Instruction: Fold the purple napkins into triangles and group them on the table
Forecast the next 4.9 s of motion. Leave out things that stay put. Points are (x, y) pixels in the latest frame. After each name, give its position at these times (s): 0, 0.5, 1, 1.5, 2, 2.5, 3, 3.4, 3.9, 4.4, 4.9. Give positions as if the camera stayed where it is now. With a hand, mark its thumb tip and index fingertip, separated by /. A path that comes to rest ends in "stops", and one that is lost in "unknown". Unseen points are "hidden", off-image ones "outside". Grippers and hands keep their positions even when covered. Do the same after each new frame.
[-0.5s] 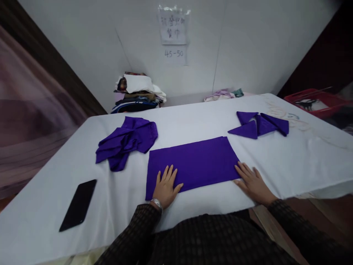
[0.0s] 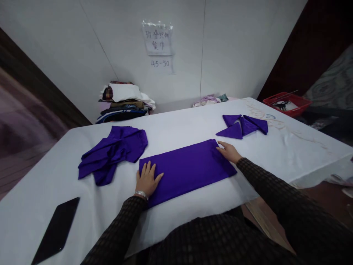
purple rectangular napkin: (186, 169) (183, 167) (190, 161) (188, 157) (189, 154) (189, 154) (189, 155) (189, 158) (191, 161) (189, 163) (189, 163)
left hand: (161, 173)/(155, 164) (183, 156)/(180, 150) (208, 140)/(208, 142) (209, 140)/(209, 143) (211, 138)/(213, 142) (212, 138)/(212, 142) (212, 138)/(213, 142) (211, 141)/(211, 143) (190, 149)/(189, 145) (207, 144)/(205, 143) (209, 141)/(205, 143)
right hand: (217, 148)/(216, 142) (213, 143)/(213, 143) (214, 142)/(213, 144) (213, 143)/(210, 143) (214, 139)/(212, 141) stops

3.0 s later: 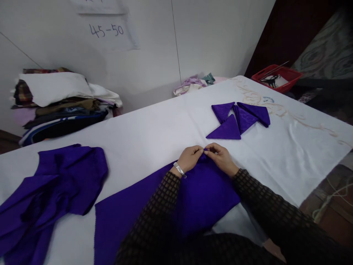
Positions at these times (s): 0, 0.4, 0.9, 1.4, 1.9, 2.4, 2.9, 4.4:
purple rectangular napkin: (168, 211) (169, 212) (174, 211) (172, 216) (173, 214) (172, 211) (170, 207) (171, 218)
left hand: (203, 150)/(206, 155) (202, 153)/(202, 154) (174, 172)/(172, 165) (198, 158)/(194, 156) (199, 152)/(194, 155) (201, 158)/(198, 152) (212, 167)/(200, 152) (203, 170)/(197, 154)
right hand: (205, 152)/(206, 151) (206, 150)/(209, 151) (207, 149)/(210, 149) (208, 148)/(210, 147) (208, 147)/(210, 148) (208, 147)/(208, 150) (208, 146)/(207, 146) (197, 164)/(197, 151)

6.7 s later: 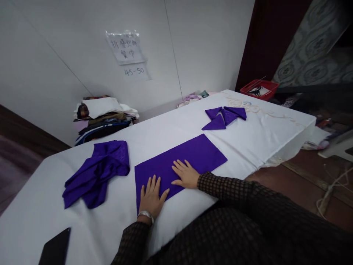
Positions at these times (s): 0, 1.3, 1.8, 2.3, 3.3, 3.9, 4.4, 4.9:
purple rectangular napkin: (179, 165) (179, 165) (179, 165) (179, 165) (179, 165) (179, 165) (176, 170) (177, 174)
right hand: (171, 185)/(170, 168) (212, 175)/(207, 162) (217, 177)/(210, 164) (219, 178)/(212, 171) (215, 184)/(208, 169) (223, 171)/(218, 162) (217, 150)/(211, 146) (206, 141)/(206, 141)

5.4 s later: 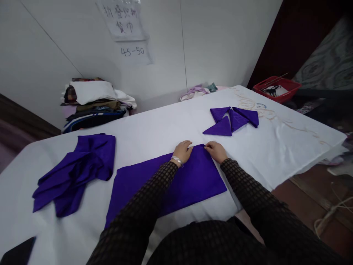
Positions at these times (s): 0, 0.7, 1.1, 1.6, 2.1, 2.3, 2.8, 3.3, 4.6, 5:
purple rectangular napkin: (168, 180) (167, 184) (168, 183) (169, 182) (169, 181) (169, 181) (169, 180) (176, 177) (184, 178) (183, 178)
left hand: (192, 148)/(192, 144) (201, 143)/(202, 146) (202, 142)/(202, 148) (201, 142)/(202, 146) (202, 143)/(203, 148) (205, 145)/(204, 147) (202, 146)/(203, 145) (166, 152)/(167, 152) (130, 169)/(127, 166) (128, 169)/(128, 167)
right hand: (205, 148)/(205, 149) (206, 145)/(205, 147) (206, 146)/(204, 147) (204, 148)/(200, 149) (204, 145)/(204, 147) (205, 145)/(205, 147) (206, 144)/(206, 147) (208, 143)/(210, 145) (209, 145)/(209, 142) (209, 145)/(208, 141)

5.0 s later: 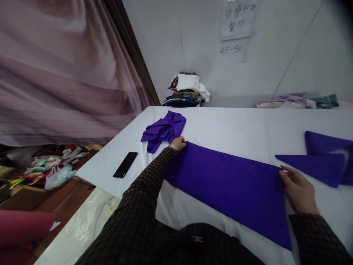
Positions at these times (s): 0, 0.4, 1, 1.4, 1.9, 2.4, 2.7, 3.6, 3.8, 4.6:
purple rectangular napkin: (227, 182) (218, 177) (223, 123) (218, 169) (222, 177) (217, 180) (218, 179) (217, 179) (217, 179) (209, 173)
left hand: (184, 144)/(185, 143) (190, 141)/(189, 137) (177, 106)/(176, 96) (173, 161)/(179, 162) (157, 168)/(162, 166) (173, 167)/(169, 167) (172, 167)/(170, 168) (168, 167)/(168, 168) (167, 168)/(167, 168) (208, 153)/(205, 142)
right hand: (277, 171)/(278, 167) (279, 168)/(277, 165) (337, 129)/(341, 120) (284, 214)/(281, 205) (289, 247)/(282, 238) (286, 255)/(276, 235) (287, 256)/(277, 234) (286, 257)/(275, 238) (283, 256)/(272, 236) (235, 191)/(236, 172)

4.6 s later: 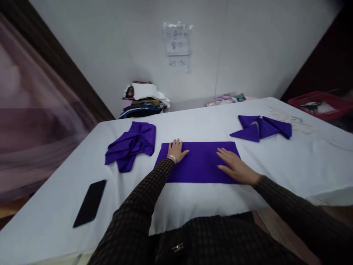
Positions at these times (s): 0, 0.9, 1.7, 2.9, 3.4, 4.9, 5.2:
left hand: (189, 150)/(183, 142) (191, 148)/(185, 142) (173, 146)/(167, 142) (169, 145)/(163, 140) (210, 152)/(204, 144) (156, 177)/(159, 176) (155, 177)/(158, 176)
right hand: (220, 166)/(215, 154) (220, 148)/(225, 142) (220, 150)/(225, 144) (227, 148)/(232, 142) (227, 149)/(232, 143) (206, 184)/(204, 180) (207, 184)/(204, 181)

